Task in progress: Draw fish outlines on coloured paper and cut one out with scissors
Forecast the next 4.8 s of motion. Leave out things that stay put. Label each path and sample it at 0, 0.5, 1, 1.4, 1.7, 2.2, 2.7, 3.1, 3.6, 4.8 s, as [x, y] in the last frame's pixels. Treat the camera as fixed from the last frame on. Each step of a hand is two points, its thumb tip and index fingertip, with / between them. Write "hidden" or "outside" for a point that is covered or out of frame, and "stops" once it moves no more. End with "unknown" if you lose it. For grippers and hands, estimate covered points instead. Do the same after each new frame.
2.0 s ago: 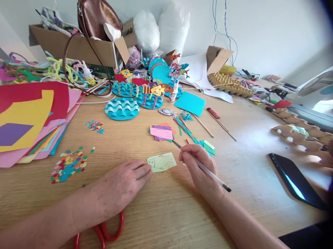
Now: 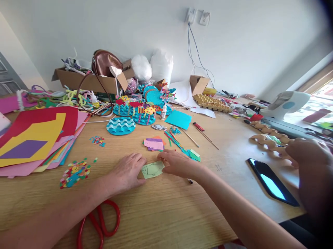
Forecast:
light green paper with fish drawing: [153, 169] [154, 169] [151, 173] [130, 168] [124, 167] [125, 173] [128, 174] [117, 170] [74, 142] [126, 157]
clear pen with black ends: [189, 180] [189, 180] [189, 180] [189, 180] [189, 180] [172, 160] [175, 170] stops
red-handled scissors: [97, 216] [97, 216] [97, 216] [97, 216] [97, 216] [97, 216] [97, 216] [97, 216] [94, 216] [151, 156]
left hand: [143, 179]/[145, 167] [143, 165]/[148, 160] [146, 171]/[147, 178] [128, 167]/[131, 170] [125, 167]/[126, 164] [124, 172]/[127, 166] [128, 170]/[131, 167] [115, 164]/[118, 164] [74, 145]/[82, 136] [133, 162]/[136, 162]
right hand: [167, 169]/[158, 163] [166, 165]/[163, 163] [160, 173]/[154, 174] [188, 163]/[187, 168] [188, 168]/[187, 173] [180, 164]/[178, 168] [180, 158]/[177, 162] [159, 165]/[159, 172] [111, 240]/[101, 227] [137, 163]/[147, 158]

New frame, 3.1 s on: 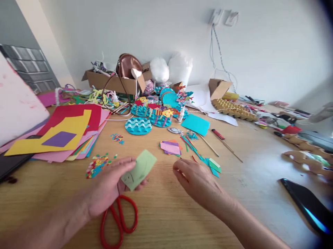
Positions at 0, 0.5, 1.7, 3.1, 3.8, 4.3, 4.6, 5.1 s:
light green paper with fish drawing: [139, 169] [104, 138] [148, 158] [135, 160] stops
red-handled scissors: [118, 212] [115, 211] [175, 161] [165, 187] stops
left hand: [138, 164]/[140, 164] [104, 141]/[111, 133] [156, 164]/[157, 164] [151, 162]/[151, 164] stops
right hand: [178, 171]/[177, 178] [129, 238]/[119, 222] [160, 165]/[167, 162] [154, 180]/[163, 197] stops

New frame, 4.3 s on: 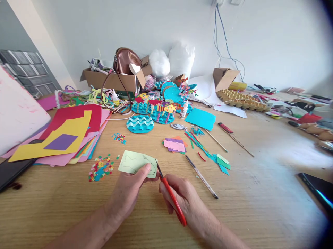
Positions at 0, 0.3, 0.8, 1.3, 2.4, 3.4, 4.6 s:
light green paper with fish drawing: [137, 163] [137, 164] [137, 163] [138, 163] [159, 180] [144, 180] [144, 182]
red-handled scissors: [170, 192] [170, 191] [168, 190] [167, 189] [179, 170] [170, 189] [170, 190]
left hand: [153, 164]/[154, 164] [153, 165]/[153, 165] [152, 164]/[152, 164] [153, 163]/[151, 162] [169, 179]/[169, 180] [154, 167]/[152, 170] [156, 170]/[151, 174]
right hand: [159, 183]/[168, 201] [159, 183]/[167, 200] [159, 181]/[168, 200] [159, 181]/[168, 198] [165, 178]/[172, 171] [160, 184]/[170, 198] [158, 182]/[169, 198]

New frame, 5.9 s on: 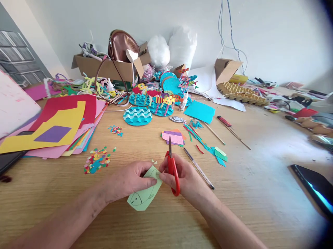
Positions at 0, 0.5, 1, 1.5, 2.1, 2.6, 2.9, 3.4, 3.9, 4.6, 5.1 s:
light green paper with fish drawing: [145, 192] [165, 156] [149, 160] [134, 152] [133, 153] [134, 155] [134, 155] [134, 156] [134, 153] [147, 166] [146, 168]
red-handled scissors: [172, 168] [195, 154] [180, 161] [173, 176] [165, 182] [166, 183] [166, 183] [165, 183] [173, 178] [173, 169] [170, 171]
left hand: [160, 182]/[151, 182] [162, 173]/[167, 165] [162, 166]/[157, 170] [152, 156]/[150, 157] [152, 159]/[153, 158] [154, 161]/[155, 161] [154, 160]/[155, 160] [154, 161]/[154, 161] [150, 159]/[146, 165] [162, 175]/[160, 175] [148, 161]/[146, 164]
right hand: [156, 177]/[164, 170] [181, 153]/[185, 153] [166, 163]/[171, 161] [160, 166]/[167, 183] [155, 176]/[164, 192] [155, 175]/[164, 192] [153, 173]/[163, 190] [153, 173]/[163, 191] [161, 166]/[164, 187] [161, 178]/[165, 172] [156, 177]/[163, 174]

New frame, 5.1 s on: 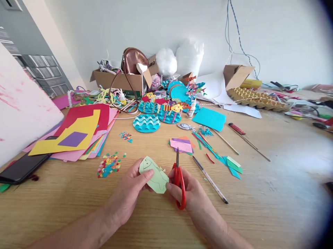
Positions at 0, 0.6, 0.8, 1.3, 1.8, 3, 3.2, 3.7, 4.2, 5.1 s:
light green paper with fish drawing: [155, 175] [154, 175] [153, 174] [154, 175] [149, 163] [134, 155] [141, 173] [152, 198] stops
red-handled scissors: [178, 180] [177, 180] [175, 182] [181, 179] [179, 187] [176, 194] [181, 193] [178, 189] [182, 187] [225, 167]
left hand: [156, 168]/[154, 171] [162, 172]/[160, 175] [161, 168]/[158, 173] [163, 170]/[159, 175] [161, 168]/[158, 169] [146, 159]/[142, 161] [149, 181]/[143, 185] [157, 167]/[158, 171] [163, 164]/[160, 168] [172, 167]/[176, 170]
right hand: [165, 185]/[172, 182] [164, 188]/[171, 184] [162, 189]/[169, 186] [166, 184]/[172, 179] [168, 182]/[174, 193] [169, 185]/[179, 202] [177, 188]/[186, 203] [181, 189]/[182, 192] [185, 187]/[187, 192] [215, 157]/[215, 172]

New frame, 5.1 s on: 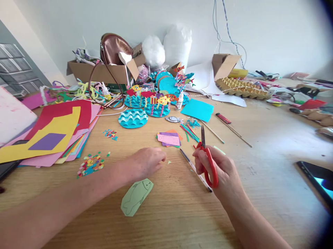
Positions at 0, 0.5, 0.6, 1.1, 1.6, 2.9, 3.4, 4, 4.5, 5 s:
red-handled scissors: [207, 158] [205, 159] [205, 159] [203, 160] [200, 160] [198, 162] [197, 163] stops
left hand: [159, 163]/[163, 165] [167, 162]/[168, 164] [167, 161]/[169, 165] [145, 161]/[146, 163] [143, 162]/[145, 164] [144, 162]/[144, 166] [146, 164]/[149, 166] [147, 163]/[150, 168] [123, 138]/[123, 141] [119, 141]/[120, 135]
right hand: [197, 149]/[197, 164] [198, 149]/[199, 167] [197, 149]/[199, 166] [195, 151]/[195, 165] [191, 152]/[193, 166] [188, 154]/[192, 168] [187, 155]/[190, 169] [186, 156]/[192, 171] [185, 158]/[190, 172] [184, 159]/[188, 170]

